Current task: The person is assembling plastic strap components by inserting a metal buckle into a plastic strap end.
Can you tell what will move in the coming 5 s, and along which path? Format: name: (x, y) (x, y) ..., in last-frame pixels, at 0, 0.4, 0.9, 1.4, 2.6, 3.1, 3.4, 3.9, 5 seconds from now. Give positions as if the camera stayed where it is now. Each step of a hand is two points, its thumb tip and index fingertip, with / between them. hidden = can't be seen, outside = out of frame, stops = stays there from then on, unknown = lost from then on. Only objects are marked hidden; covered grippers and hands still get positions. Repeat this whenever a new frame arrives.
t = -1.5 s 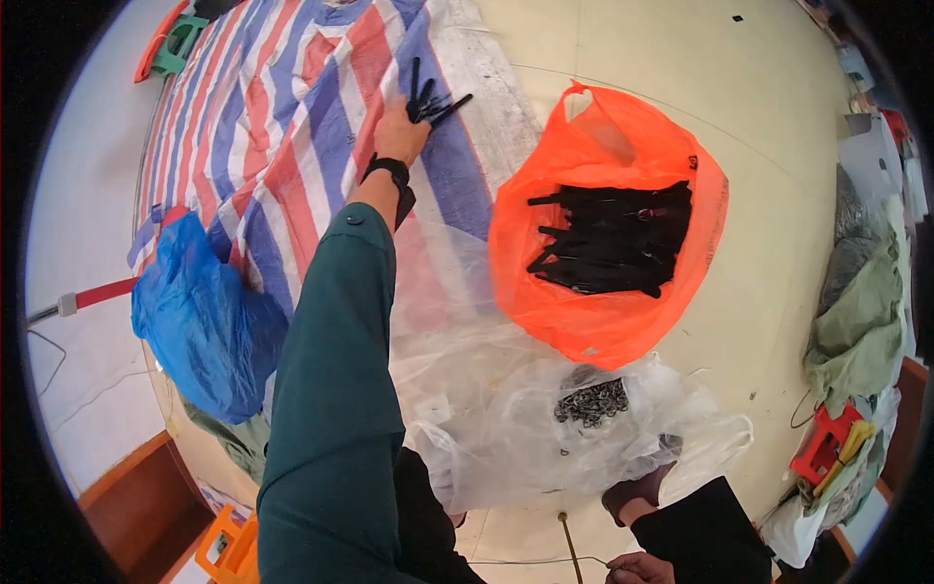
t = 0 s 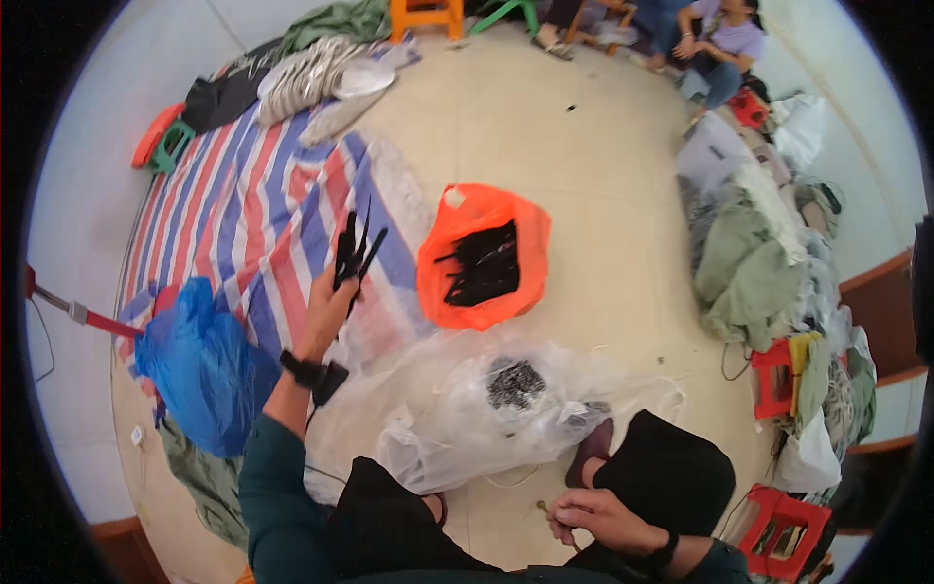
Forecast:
bunch of black straps: (349, 263) (456, 347) (675, 498) (617, 510) (554, 570) outside (551, 573) (546, 538) (491, 511)
black strap with metal buckle: hidden hidden (740, 437) (734, 410) (673, 506) (666, 490) (665, 492) (642, 539) hidden
left hand: (358, 281)/(361, 284) (456, 385)/(460, 378) (672, 531)/(670, 506) (635, 528)/(634, 497) (586, 579)/(599, 524) outside/(615, 557) (595, 583)/(586, 546) (582, 541)/(579, 529) (515, 503)/(532, 482)
right hand: (561, 513)/(550, 517) (576, 478)/(569, 498) (737, 376)/(697, 386) (773, 383)/(752, 391) (661, 518)/(677, 521) (663, 496)/(657, 487) (663, 495)/(661, 483) (626, 542)/(642, 563) (528, 566)/(525, 564)

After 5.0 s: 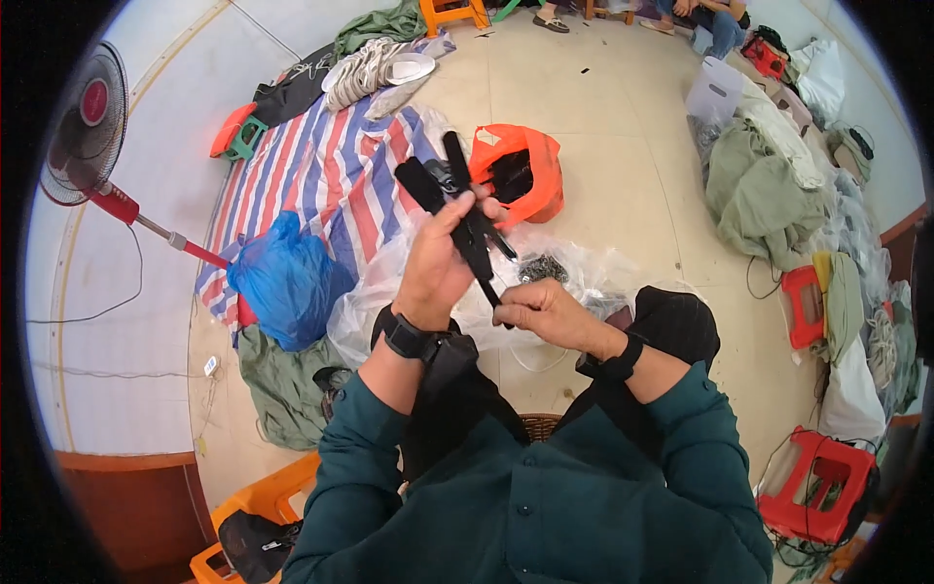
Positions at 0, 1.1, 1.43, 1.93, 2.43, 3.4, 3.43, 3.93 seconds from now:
bunch of black straps: (457, 215) (495, 228) (481, 223) (474, 223) (500, 250) (509, 256) (509, 256) (496, 253)
left hand: (463, 192)/(477, 191) (511, 230)/(520, 221) (497, 222)/(506, 219) (487, 218)/(497, 213) (513, 249)/(526, 247) (519, 255)/(533, 247) (519, 255)/(533, 248) (508, 250)/(528, 238)
right hand: (499, 314)/(502, 326) (521, 270)/(506, 280) (558, 228)/(546, 238) (568, 223)/(549, 233) (538, 246)/(526, 252) (534, 242)/(524, 241) stops

